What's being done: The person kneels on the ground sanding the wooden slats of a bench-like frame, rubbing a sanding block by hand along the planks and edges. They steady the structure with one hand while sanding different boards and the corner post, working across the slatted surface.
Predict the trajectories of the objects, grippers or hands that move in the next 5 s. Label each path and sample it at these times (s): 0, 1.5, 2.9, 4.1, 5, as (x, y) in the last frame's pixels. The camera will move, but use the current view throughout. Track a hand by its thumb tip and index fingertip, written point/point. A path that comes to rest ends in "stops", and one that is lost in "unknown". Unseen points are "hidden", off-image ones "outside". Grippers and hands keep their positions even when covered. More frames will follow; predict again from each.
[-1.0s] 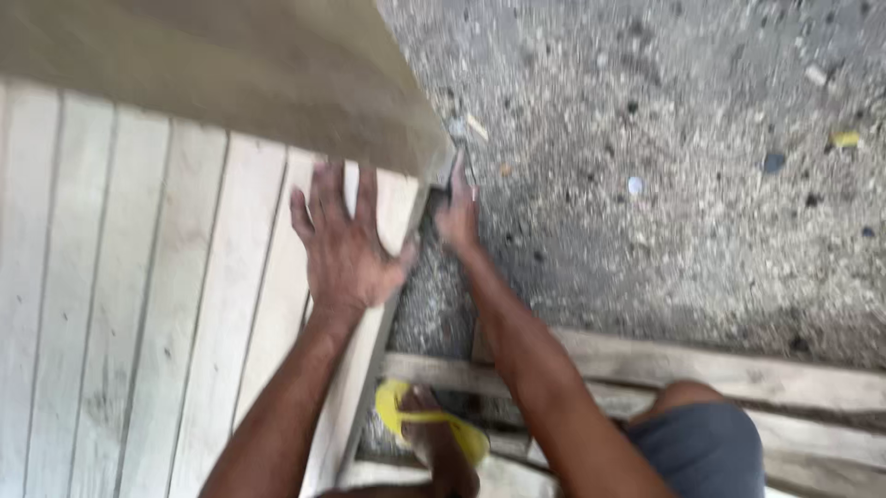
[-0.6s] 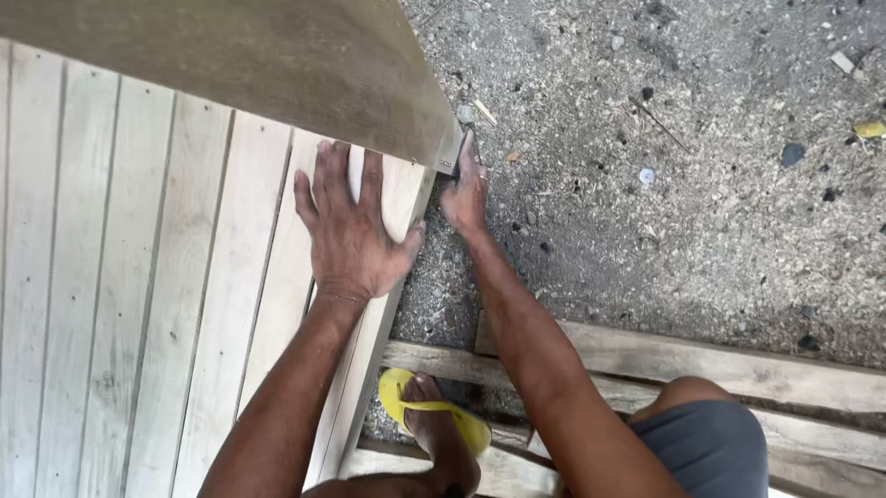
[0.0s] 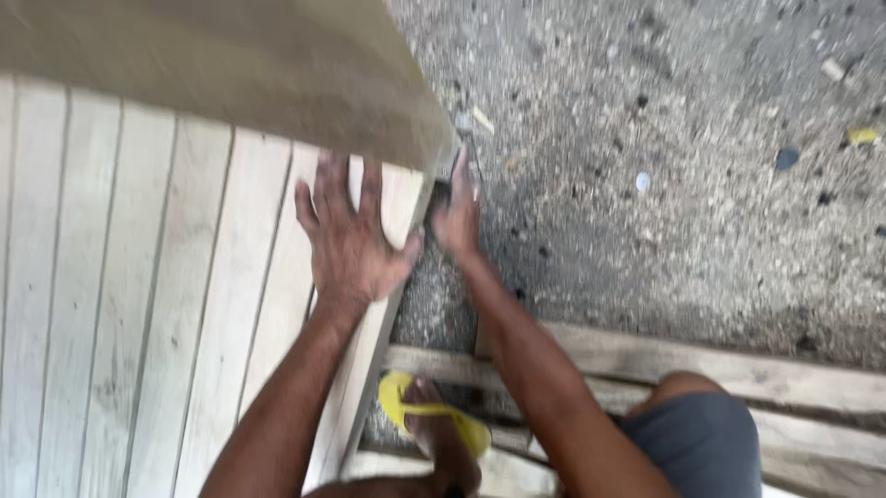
dark sanding block: (447, 188) (447, 194) (452, 193) (444, 191) (460, 164)

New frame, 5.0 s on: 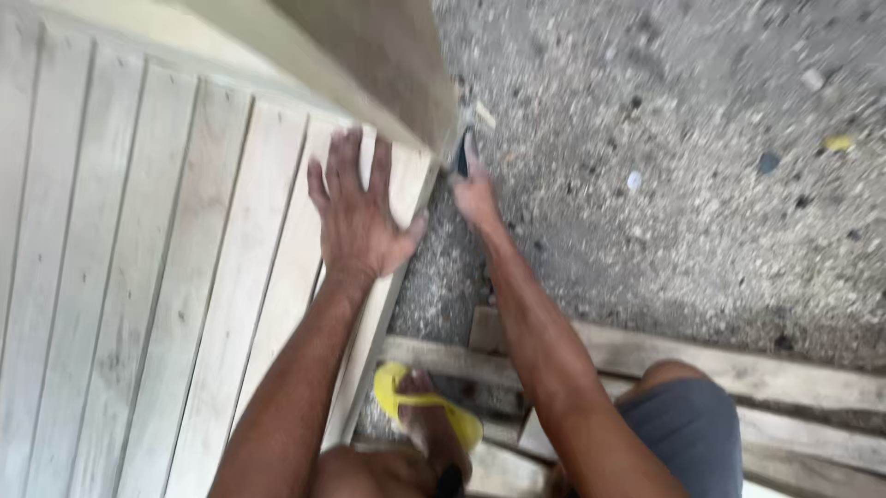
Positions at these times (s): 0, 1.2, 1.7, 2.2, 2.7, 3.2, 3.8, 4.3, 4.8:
dark sanding block: (462, 156) (460, 153) (431, 126) outside outside outside outside outside (386, 186)
left hand: (425, 219)/(376, 138) (424, 220)/(379, 136) (431, 208)/(384, 127) (434, 199)/(386, 118) (423, 262)/(383, 178) (387, 302)/(329, 237) (422, 301)/(399, 206) (404, 295)/(402, 199) (408, 297)/(348, 220)
right hand: (451, 184)/(472, 138) (455, 180)/(470, 115) (420, 151)/(460, 78) (369, 25)/outside unknown

